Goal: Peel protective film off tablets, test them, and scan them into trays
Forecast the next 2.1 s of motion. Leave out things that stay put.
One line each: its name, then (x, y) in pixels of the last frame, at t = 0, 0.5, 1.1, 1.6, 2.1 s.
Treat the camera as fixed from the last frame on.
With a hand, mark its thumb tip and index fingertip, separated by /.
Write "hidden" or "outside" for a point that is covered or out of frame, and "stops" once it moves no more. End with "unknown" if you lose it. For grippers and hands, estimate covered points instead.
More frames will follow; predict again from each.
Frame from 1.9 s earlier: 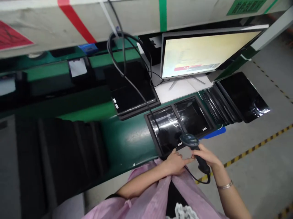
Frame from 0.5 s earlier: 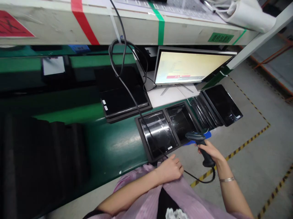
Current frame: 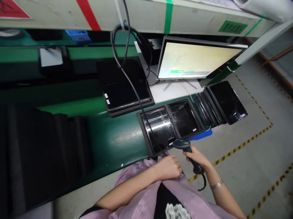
black handheld barcode scanner: (188, 151) (211, 138) stops
left hand: (179, 170)/(176, 171) (190, 162)/(190, 159) stops
right hand: (184, 153)/(185, 151) (208, 139)/(209, 139) stops

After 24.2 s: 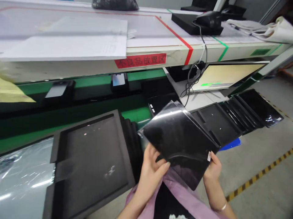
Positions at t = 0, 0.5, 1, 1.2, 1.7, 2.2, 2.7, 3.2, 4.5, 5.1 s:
black handheld barcode scanner: hidden (172, 130) (172, 130) (172, 130) (176, 136) (239, 154) (235, 151) (237, 148) (253, 135) (173, 129)
dark tablet with white label: (179, 146) (198, 136) (198, 132) stops
dark tablet with white label: hidden (237, 127) (220, 121) stops
left hand: (162, 157)/(156, 144) (191, 128)/(185, 125) (191, 132)/(186, 125) (190, 134)/(190, 132) (191, 149)/(186, 143) (201, 154)/(202, 143) (198, 148)/(196, 147) (191, 142)/(183, 141) (191, 142)/(184, 141) (131, 165)/(123, 162)

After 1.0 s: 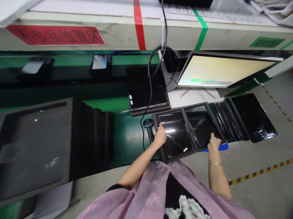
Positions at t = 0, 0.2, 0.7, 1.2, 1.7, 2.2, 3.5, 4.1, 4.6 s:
black handheld barcode scanner: (149, 128) (149, 128) (150, 135) (207, 167) (205, 162) (209, 160) (232, 150) (150, 127) (142, 133)
black two-slot foam tray: (27, 152) (27, 152) (27, 152) (27, 152) (27, 152) (27, 152) (27, 152) (12, 160) (66, 157)
left hand: (166, 134)/(163, 125) (162, 136)/(164, 133) (157, 153)/(156, 144) (164, 161)/(170, 149) (166, 152)/(166, 150) (163, 144)/(157, 141) (163, 144)/(158, 141) (50, 171)/(44, 166) (99, 194)/(98, 172)
right hand: (204, 131)/(205, 129) (203, 136)/(208, 132) (143, 137)/(152, 124) (200, 170)/(203, 153) (200, 166)/(198, 149) (204, 162)/(205, 146) (227, 151)/(227, 139) (140, 132)/(151, 119) (126, 135)/(143, 122)

